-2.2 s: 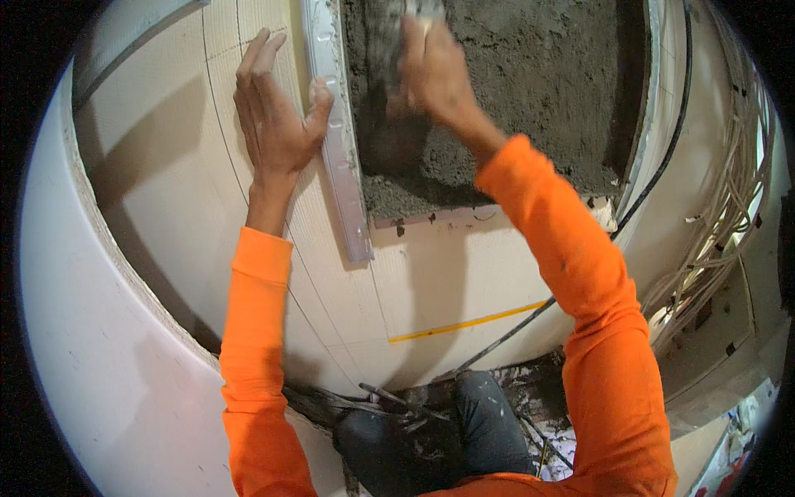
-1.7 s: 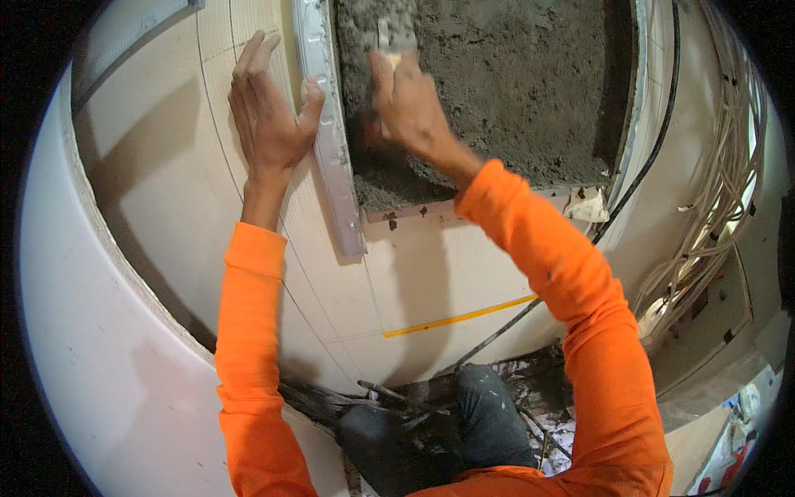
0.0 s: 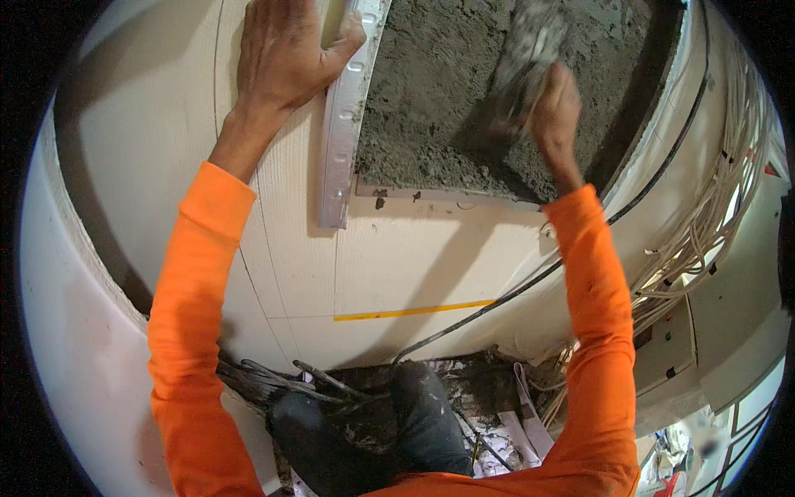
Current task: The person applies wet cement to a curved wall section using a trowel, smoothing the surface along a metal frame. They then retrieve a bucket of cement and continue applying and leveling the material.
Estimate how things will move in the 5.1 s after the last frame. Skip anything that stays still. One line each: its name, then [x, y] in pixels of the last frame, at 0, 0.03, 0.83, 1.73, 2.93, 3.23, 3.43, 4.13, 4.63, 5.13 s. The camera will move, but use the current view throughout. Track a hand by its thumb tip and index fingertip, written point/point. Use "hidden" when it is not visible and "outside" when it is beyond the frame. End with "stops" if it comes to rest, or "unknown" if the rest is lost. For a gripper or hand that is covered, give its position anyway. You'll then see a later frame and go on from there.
steel trowel with wooden handle: [527, 65] [547, 57] [597, 72] [553, 13] [574, 91] [608, 125] [542, 81] outside [475, 38] [579, 114]
left hand: [360, 14]/outside [363, 13]/outside [366, 14]/outside [351, 18]/outside [348, 20]/outside [344, 21]/outside [354, 21]/outside [361, 22]/outside [350, 21]/outside [347, 20]/outside
right hand: [558, 67]/[549, 70] [570, 55]/[561, 57] [613, 74]/[606, 74] [583, 13]/[559, 18] [589, 98]/[592, 106] [618, 114]/[607, 115] [557, 91]/[560, 82] outside [507, 19]/[511, 29] [599, 110]/[598, 103]

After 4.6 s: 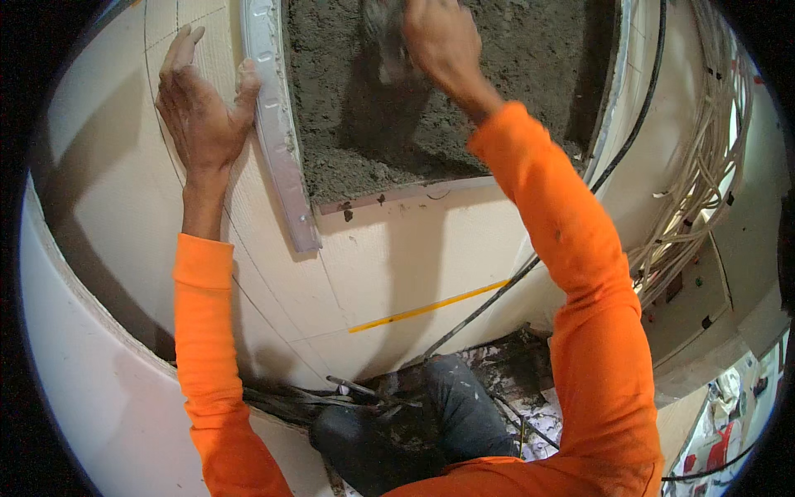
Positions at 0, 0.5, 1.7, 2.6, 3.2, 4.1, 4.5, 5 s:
steel trowel with wooden handle: [393, 27] [539, 66] outside [477, 1] outside outside outside outside
left hand: [254, 65]/[200, 30] [250, 67]/[201, 33] [249, 77]/[193, 42] [205, 107]/[157, 81] [226, 111]/[181, 76] [220, 116]/[173, 83] [206, 129]/[161, 96] [213, 128]/[167, 94]
right hand: outside/[428, 4] [557, 56]/[556, 50] outside outside outside unknown

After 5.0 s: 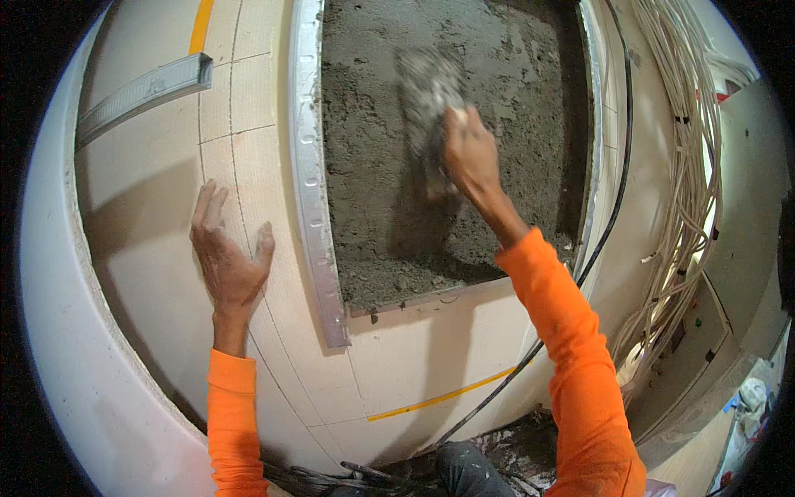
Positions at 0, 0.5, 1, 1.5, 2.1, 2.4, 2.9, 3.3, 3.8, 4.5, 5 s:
steel trowel with wooden handle: [435, 119] [506, 62] [462, 24] [507, 100] [368, 29] [366, 50] [521, 71] [390, 79] [381, 18] [490, 46] [378, 21]
left hand: [260, 228]/[224, 189] [255, 224]/[218, 185] [253, 224]/[217, 186] [260, 220]/[223, 182] [262, 221]/[227, 183] [253, 226]/[217, 188] [258, 234]/[216, 198] [256, 234]/[218, 197] [249, 235]/[215, 195] [238, 245]/[205, 207] [233, 246]/[201, 213]
right hand: [451, 107]/[462, 103] [517, 46]/[526, 53] outside/[479, 2] [514, 87]/[523, 90] outside [369, 38]/[396, 43] [534, 59]/[544, 68] [392, 78]/[414, 74] [386, 0]/[406, 6] [503, 21]/[501, 38] outside

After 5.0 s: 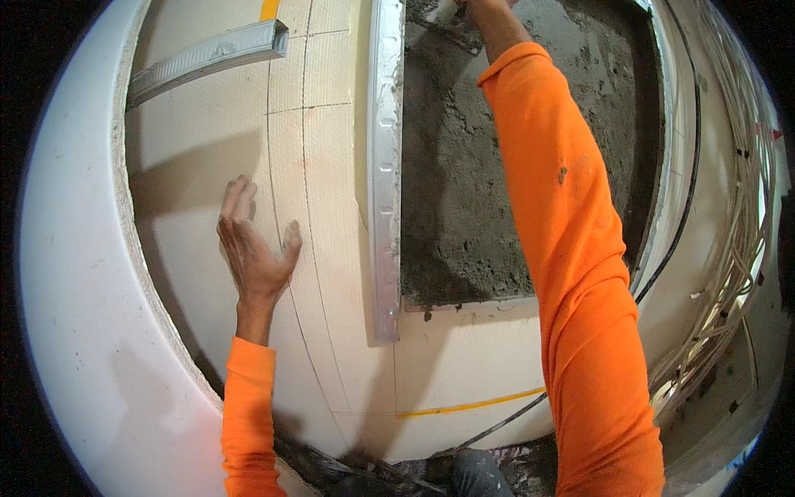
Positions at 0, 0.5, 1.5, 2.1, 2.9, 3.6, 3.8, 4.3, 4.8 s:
steel trowel with wooden handle: [452, 17] [526, 16] [544, 40] [512, 32] [533, 33] [527, 33] [443, 30] [452, 29] [447, 34]
left hand: [286, 224]/[257, 186] [287, 225]/[257, 186] [274, 229]/[243, 192] [271, 232]/[242, 197] [271, 229]/[242, 193] [279, 228]/[248, 193] [276, 229]/[243, 194] [276, 227]/[246, 192] [270, 232]/[239, 197]
right hand: outside outside/[541, 15] [557, 21]/[541, 33] outside/[513, 5] outside/[533, 9] outside outside/[518, 3] outside outside

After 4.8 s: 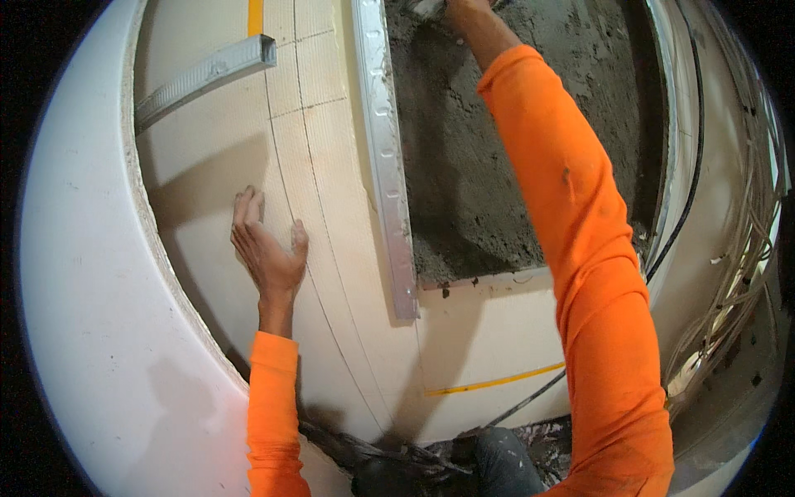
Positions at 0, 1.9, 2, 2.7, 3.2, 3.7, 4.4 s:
steel trowel with wooden handle: [437, 10] outside outside outside outside outside outside
left hand: [294, 222]/[259, 194] outside outside outside outside unknown

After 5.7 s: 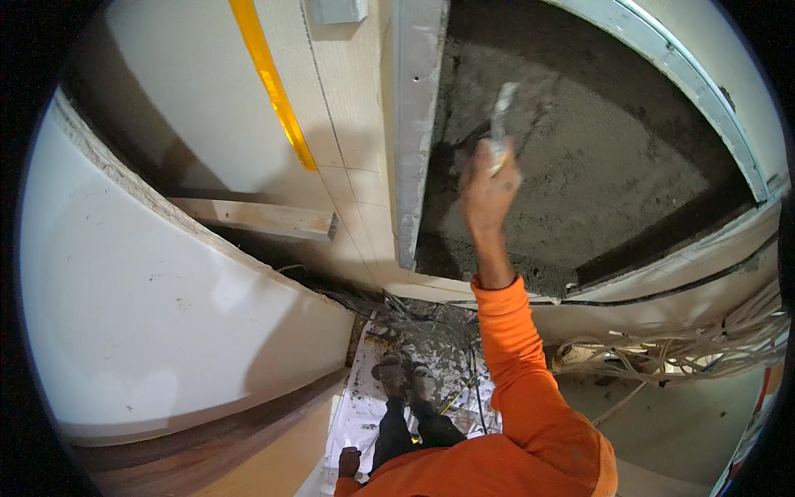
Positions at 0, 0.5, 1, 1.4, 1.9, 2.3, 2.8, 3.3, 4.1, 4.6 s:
steel trowel with wooden handle: [503, 124] [513, 161] [492, 138] [476, 126] [454, 169] [464, 166] [465, 156] [452, 155] [444, 116] [460, 138]
left hand: [362, 448]/[359, 443] [360, 440]/[357, 434] [356, 440]/[352, 435] [356, 440]/[356, 431] [339, 433]/[338, 431] stops
right hand: [496, 154]/[492, 165] [503, 176]/[500, 184] [466, 165]/[476, 173] [450, 158]/[467, 160] [432, 188]/[450, 169] [433, 179]/[455, 168] [428, 173]/[459, 155] [427, 179]/[448, 174] [415, 151]/[444, 137] [443, 163]/[455, 162]

